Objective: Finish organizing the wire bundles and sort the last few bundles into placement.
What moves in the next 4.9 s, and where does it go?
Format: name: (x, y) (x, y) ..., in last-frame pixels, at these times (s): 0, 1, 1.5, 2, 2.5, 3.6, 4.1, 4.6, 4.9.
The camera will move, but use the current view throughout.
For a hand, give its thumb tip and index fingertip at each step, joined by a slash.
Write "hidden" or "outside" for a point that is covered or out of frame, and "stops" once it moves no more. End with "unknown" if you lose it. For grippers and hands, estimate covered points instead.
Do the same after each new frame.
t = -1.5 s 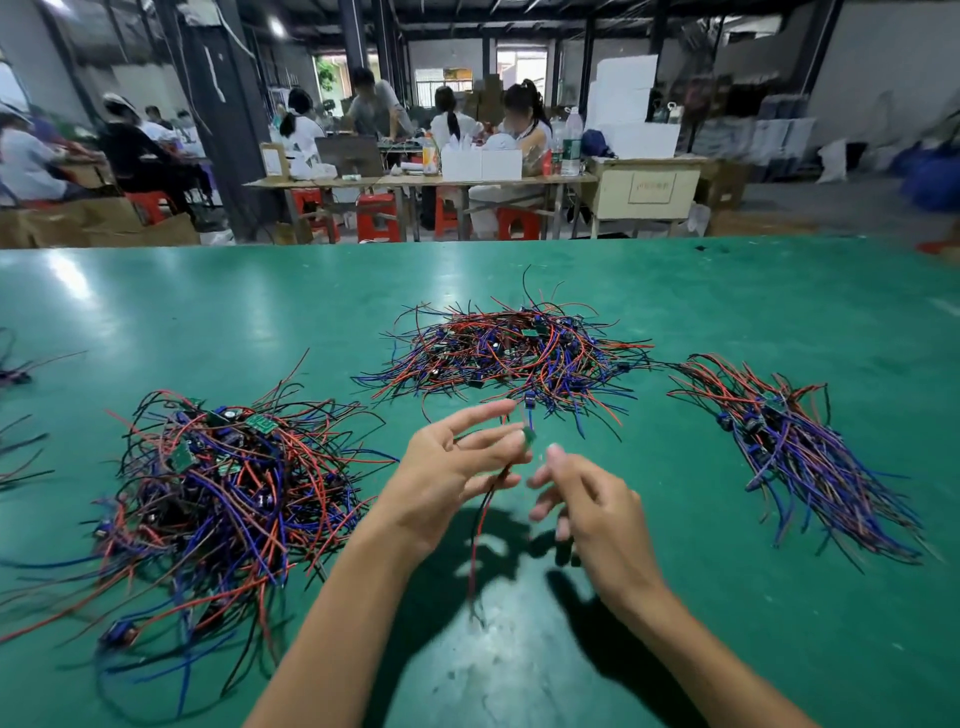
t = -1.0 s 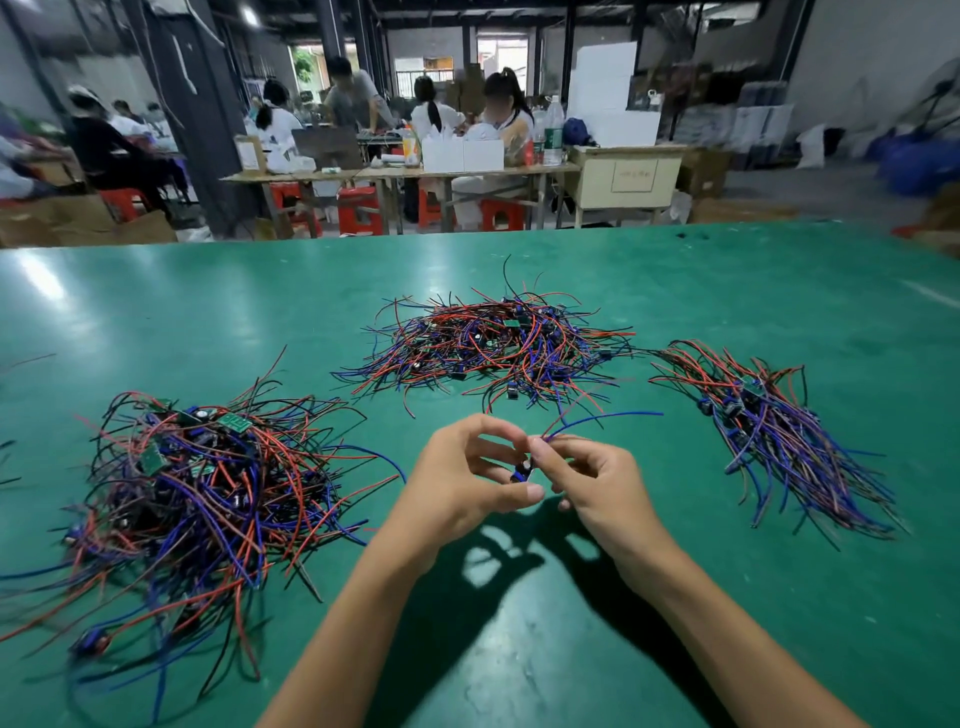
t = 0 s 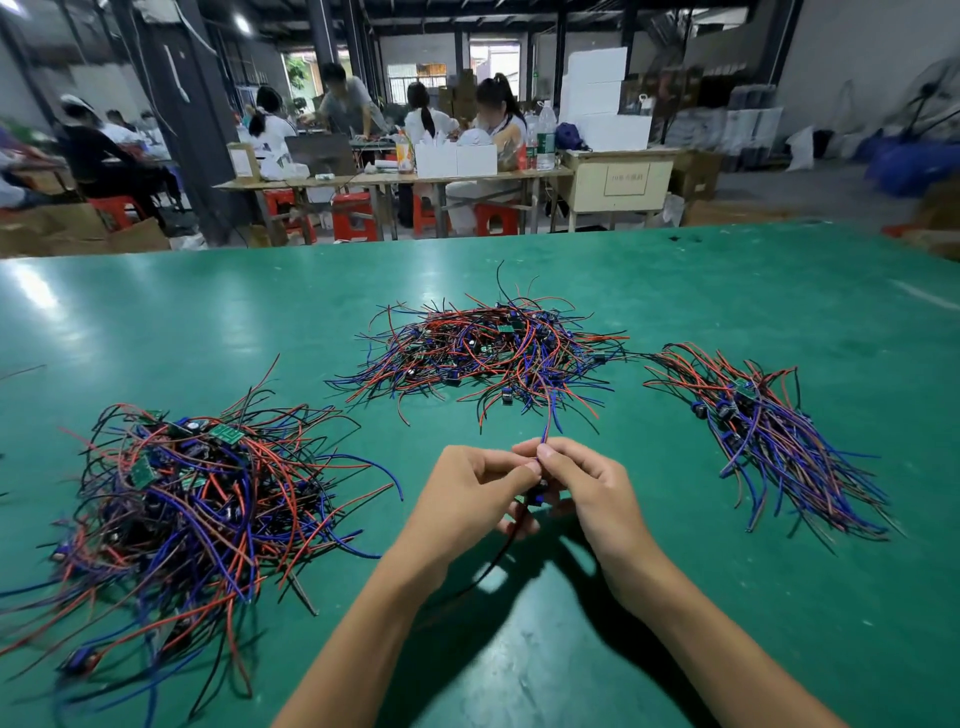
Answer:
small circuit board with red, black and blue wires: (540, 489) (555, 546) (518, 438) (521, 416) (566, 429) (548, 481) (540, 501) (543, 540) (527, 484)
left hand: (535, 469)/(555, 475) (569, 523)/(585, 552) (514, 420)/(535, 417) (508, 408)/(520, 416) (506, 423)/(514, 404) (548, 462)/(568, 483) (544, 486)/(559, 505) (555, 513)/(575, 538) (530, 453)/(546, 481)
right hand: (537, 449)/(513, 460) (608, 412)/(582, 409) (524, 454)/(519, 440) (549, 423)/(535, 435) (570, 422)/(552, 440) (549, 439)/(508, 444) (541, 452)/(513, 464) (596, 419)/(568, 422) (546, 432)/(522, 446)

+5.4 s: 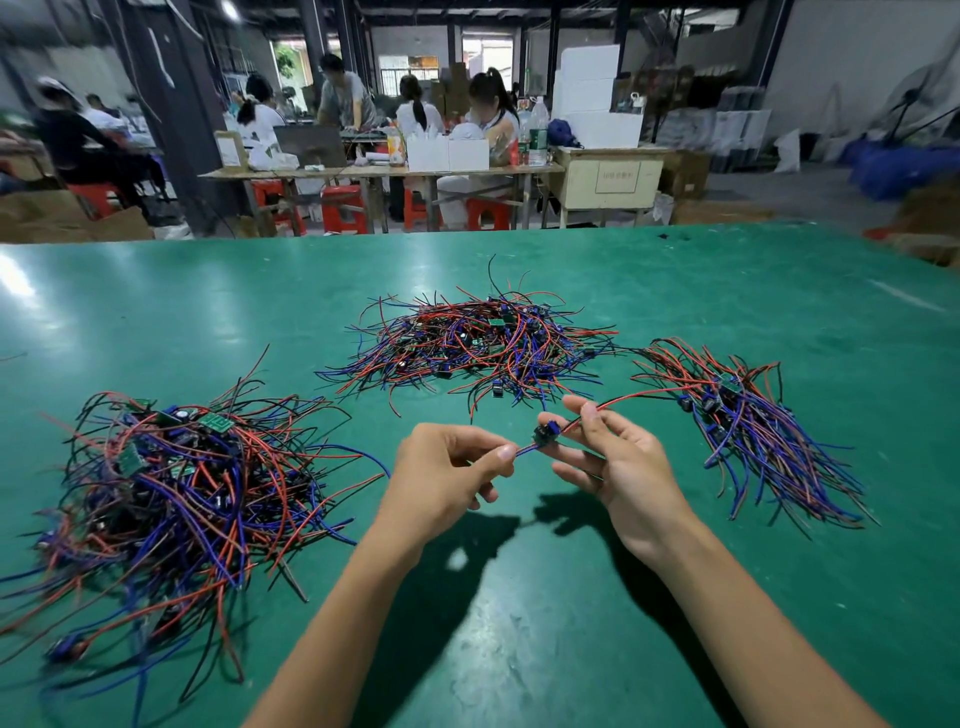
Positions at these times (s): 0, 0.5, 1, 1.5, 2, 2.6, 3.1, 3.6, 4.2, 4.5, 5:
small circuit board with red, black and blue wires: (547, 432) (550, 434) (628, 393) hidden hidden hidden hidden hidden hidden hidden hidden
small circuit board with red and black wires: (498, 392) (498, 392) (498, 392) (498, 392) (537, 412) (512, 429) (509, 440) (211, 343) hidden hidden hidden
small circuit board with red, black and blue wires: hidden hidden hidden hidden hidden hidden hidden hidden hidden (521, 405) (512, 434)
left hand: (507, 448)/(514, 457) (499, 434)/(517, 463) (528, 445)/(541, 474) (513, 457)/(526, 477) (476, 431)/(500, 451) (490, 439)/(504, 451) (518, 436)/(516, 436) (251, 400)/(246, 366) (327, 415)/(312, 380) (464, 424)/(480, 422) (466, 438)/(482, 429)
right hand: (579, 401)/(559, 401) (588, 390)/(566, 408) (661, 348)/(634, 350) (624, 353)/(640, 348) (536, 425)/(543, 435) (529, 409)/(501, 444) (509, 433)/(503, 423) (510, 451)/(509, 428) (529, 393)/(534, 402) (524, 412)/(526, 424) (527, 420)/(516, 457)

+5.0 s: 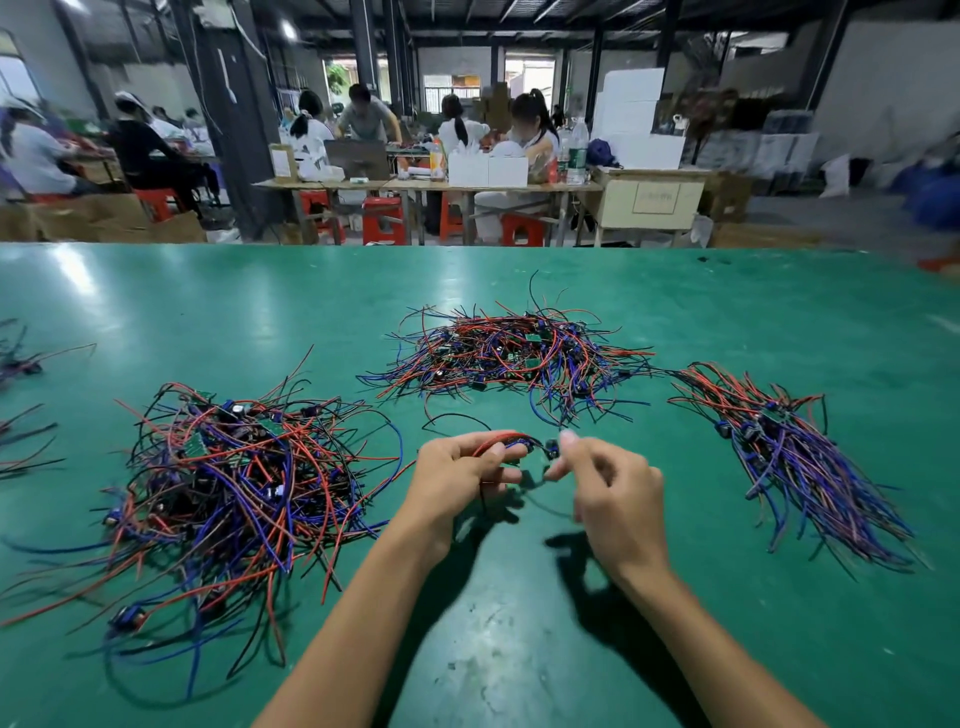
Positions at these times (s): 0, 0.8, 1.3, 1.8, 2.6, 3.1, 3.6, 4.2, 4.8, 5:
small circuit board with red and black wires: (518, 444) (521, 439) (516, 454) (533, 487) hidden hidden (511, 452) stops
small circuit board with red, black and blue wires: (552, 449) (602, 428) (641, 443) (574, 429) (563, 462) (555, 451) (555, 458) (586, 410) (480, 393) (288, 366)
left hand: (504, 450)/(520, 442) (508, 449)/(511, 422) (503, 461)/(508, 436) (537, 487)/(549, 474) (530, 480)/(524, 452) (545, 455)/(552, 449) (502, 421)/(497, 394) (538, 428)/(518, 455) (489, 383)/(406, 337) (317, 356)/(278, 328)
right hand: (568, 436)/(554, 472) (596, 423)/(594, 425) (637, 412)/(610, 424) (567, 394)/(547, 409) (560, 441)/(537, 449) (560, 449)/(552, 435) (553, 459)/(553, 416) (591, 422)/(593, 377) (516, 456)/(534, 381) (499, 466)/(514, 421)

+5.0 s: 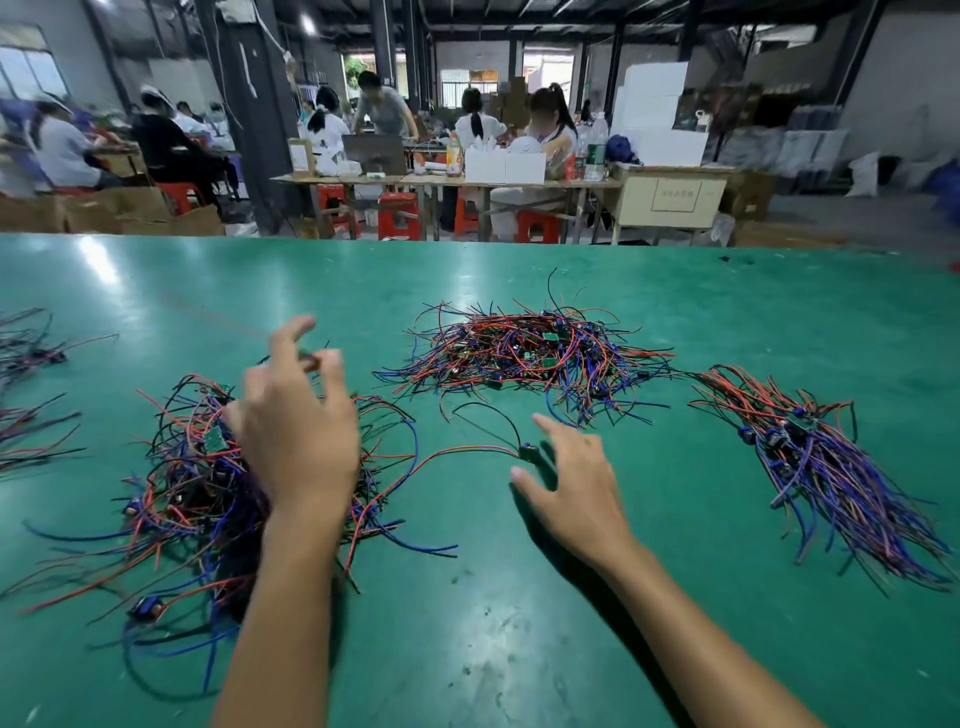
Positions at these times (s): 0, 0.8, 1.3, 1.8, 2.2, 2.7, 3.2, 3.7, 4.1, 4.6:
small circuit board with red and black wires: (530, 452) (553, 429) (536, 441) (267, 402) hidden hidden hidden hidden hidden hidden
small circuit board with red, black and blue wires: hidden hidden hidden hidden hidden (538, 451) (546, 453) (541, 460) (535, 474) (280, 427)
small circuit board with red, black and blue wires: hidden hidden hidden hidden hidden (556, 435) (564, 450) (579, 449) (577, 438) (543, 462)
left hand: (336, 351)/(298, 321) (545, 438)/(557, 424) (532, 423)/(545, 472) (284, 412)/(284, 408) (366, 377)/(382, 358) (527, 446)/(537, 478) (530, 449)/(541, 450) (548, 439)/(556, 445) (556, 443)/(564, 444) (358, 379)/(313, 329)
right hand: (516, 466)/(532, 420) (551, 434)/(552, 426) (539, 428)/(540, 421) (552, 468)/(551, 449) (598, 426)/(600, 435) (505, 497)/(512, 497) (573, 433)/(566, 438) (595, 430)/(584, 417) (601, 414)/(581, 404) (543, 470)/(532, 453)

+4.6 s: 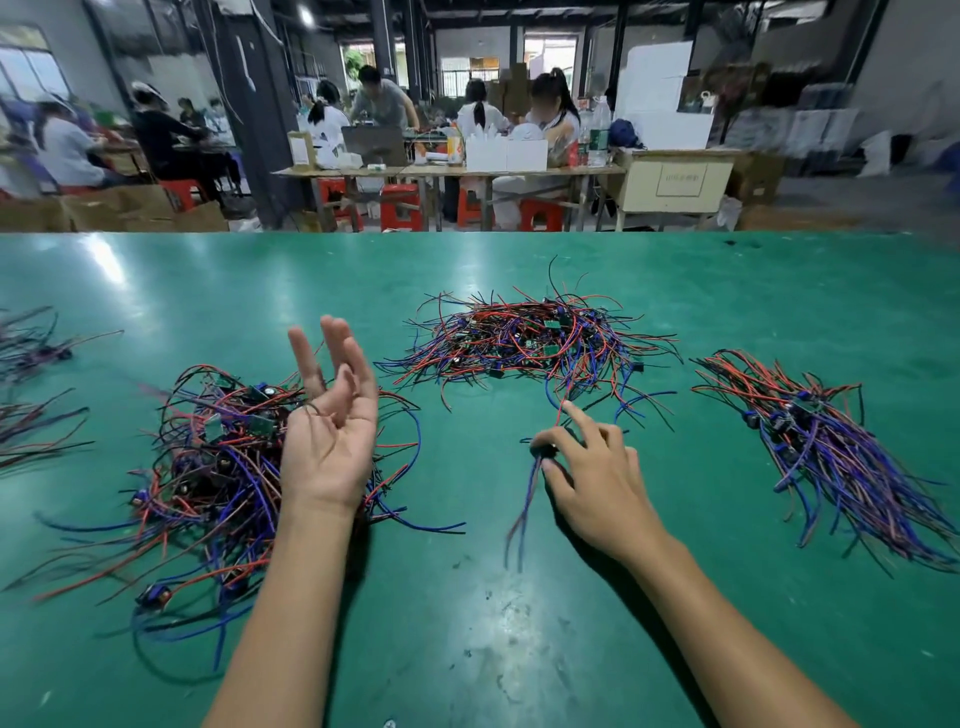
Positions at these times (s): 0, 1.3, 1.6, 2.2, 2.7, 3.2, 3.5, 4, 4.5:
small circuit board with red, black and blue wires: (543, 449) (575, 456) (573, 474) (567, 508) (550, 510) (538, 474) (522, 407) (587, 402) (571, 459)
left hand: (354, 369)/(308, 319) (574, 432)/(595, 444) (578, 442)/(596, 461) (574, 490)/(583, 517) (570, 486)/(585, 516) (549, 443)/(572, 462) (514, 390)/(528, 397) (574, 415)/(571, 413) (580, 439)/(580, 430)
right hand: (543, 457)/(532, 441) (581, 409)/(567, 428) (575, 415)/(542, 412) (582, 439)/(556, 441) (611, 423)/(583, 424) (617, 404)/(583, 399) (521, 445)/(528, 426) (603, 393)/(582, 400) (583, 428)/(574, 453)

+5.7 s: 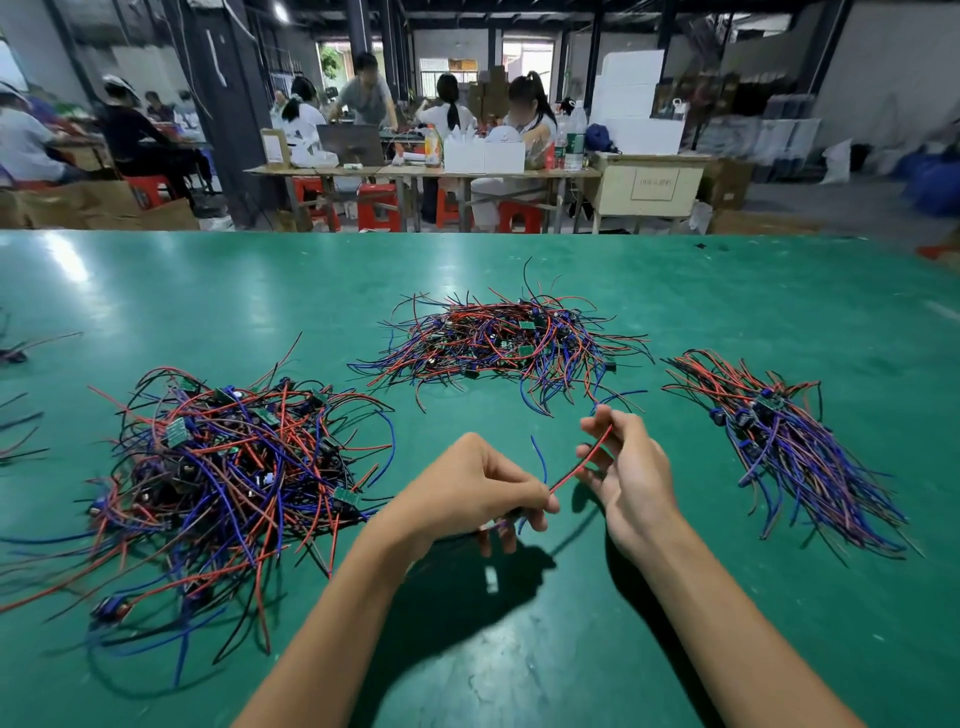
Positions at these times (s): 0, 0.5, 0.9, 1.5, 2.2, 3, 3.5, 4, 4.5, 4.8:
small circuit board with red, black and blue wires: (513, 518) (534, 442) (543, 426) (559, 439) (678, 373) (762, 407) stops
loose blue wire: (542, 462) (542, 462) (542, 462) (542, 462) (542, 462) (458, 407) (476, 395) (282, 350) hidden hidden
loose blue wire: hidden hidden hidden hidden (609, 399) (600, 408) (500, 392) (291, 353) hidden hidden
small circuit board with red and blue wires: hidden hidden hidden hidden hidden (605, 365) (605, 365) (601, 368) (532, 412) (528, 467)
left hand: (545, 500)/(549, 516) (518, 443)/(527, 440) (512, 443)/(521, 425) (513, 431)/(537, 456) (532, 445)/(542, 458) (458, 417)/(469, 414) (501, 412)/(507, 412) (301, 363)/(299, 332) (475, 394)/(434, 348) (533, 434)/(545, 421)
right hand: (614, 414)/(592, 411) (571, 406)/(558, 407) (588, 407)/(576, 400) (595, 388)/(587, 399) (680, 347)/(648, 343) (604, 411)/(613, 405) (495, 398)/(491, 400) (594, 403)/(597, 409) (625, 373)/(615, 384) (627, 375)/(616, 389)

